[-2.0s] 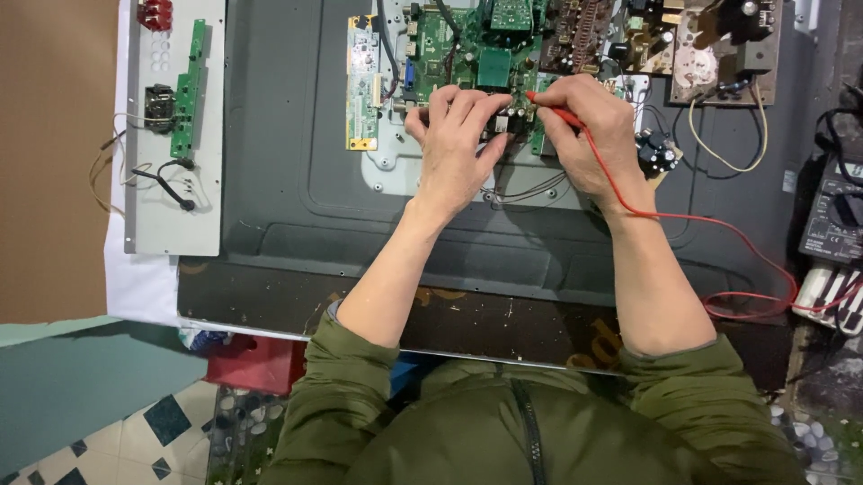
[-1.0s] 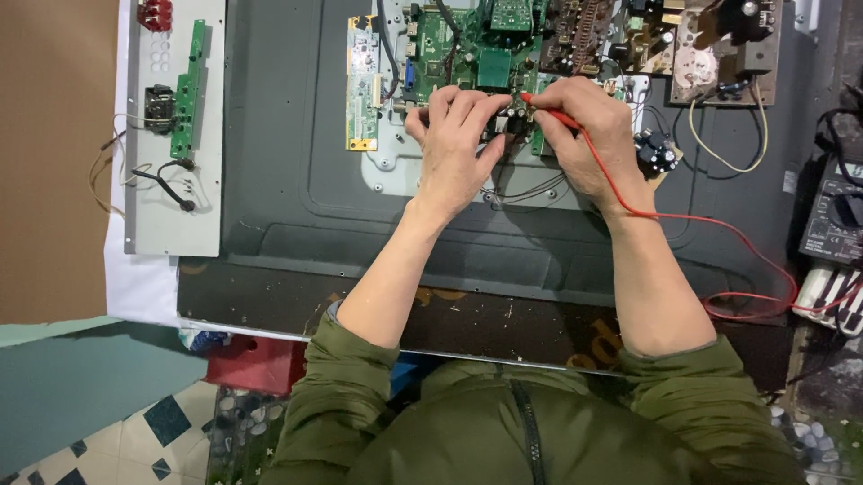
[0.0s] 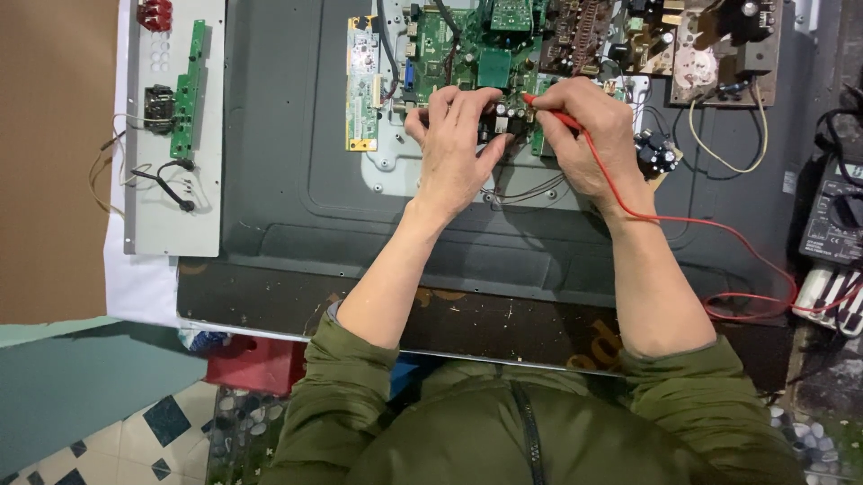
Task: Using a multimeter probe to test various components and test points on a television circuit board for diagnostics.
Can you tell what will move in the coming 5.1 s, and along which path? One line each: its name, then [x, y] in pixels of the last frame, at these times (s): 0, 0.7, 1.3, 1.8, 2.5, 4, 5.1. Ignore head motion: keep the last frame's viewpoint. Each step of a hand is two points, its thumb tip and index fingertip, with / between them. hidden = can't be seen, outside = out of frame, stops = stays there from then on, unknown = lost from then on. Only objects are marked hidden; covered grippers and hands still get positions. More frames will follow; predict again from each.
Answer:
red multimeter probe: [554, 113] [555, 113] [556, 111] [558, 109] [568, 102] stops
right hand: [542, 106]/[537, 108] [543, 105]/[537, 106] [542, 105]/[538, 103] [542, 103]/[539, 103] [555, 93]/[547, 97] stops

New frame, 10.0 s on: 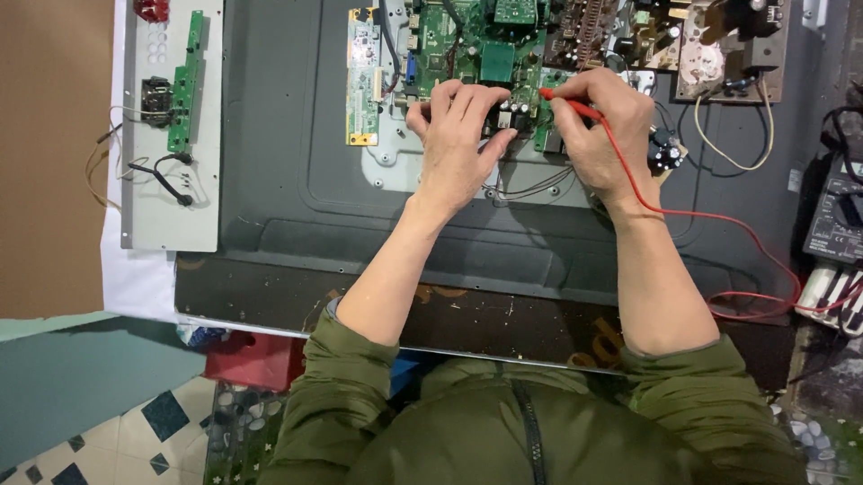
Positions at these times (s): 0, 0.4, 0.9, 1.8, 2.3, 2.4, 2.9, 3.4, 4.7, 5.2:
red multimeter probe: [572, 104] [573, 102] [570, 102] [577, 100] [618, 81] [617, 78] [614, 84] [608, 86] stops
right hand: [558, 91]/[551, 95] [557, 91]/[550, 96] [553, 96]/[548, 93] [557, 103]/[556, 96] [595, 83]/[599, 73] [597, 80]/[600, 72] [595, 78]/[594, 81] [589, 78]/[589, 82] stops

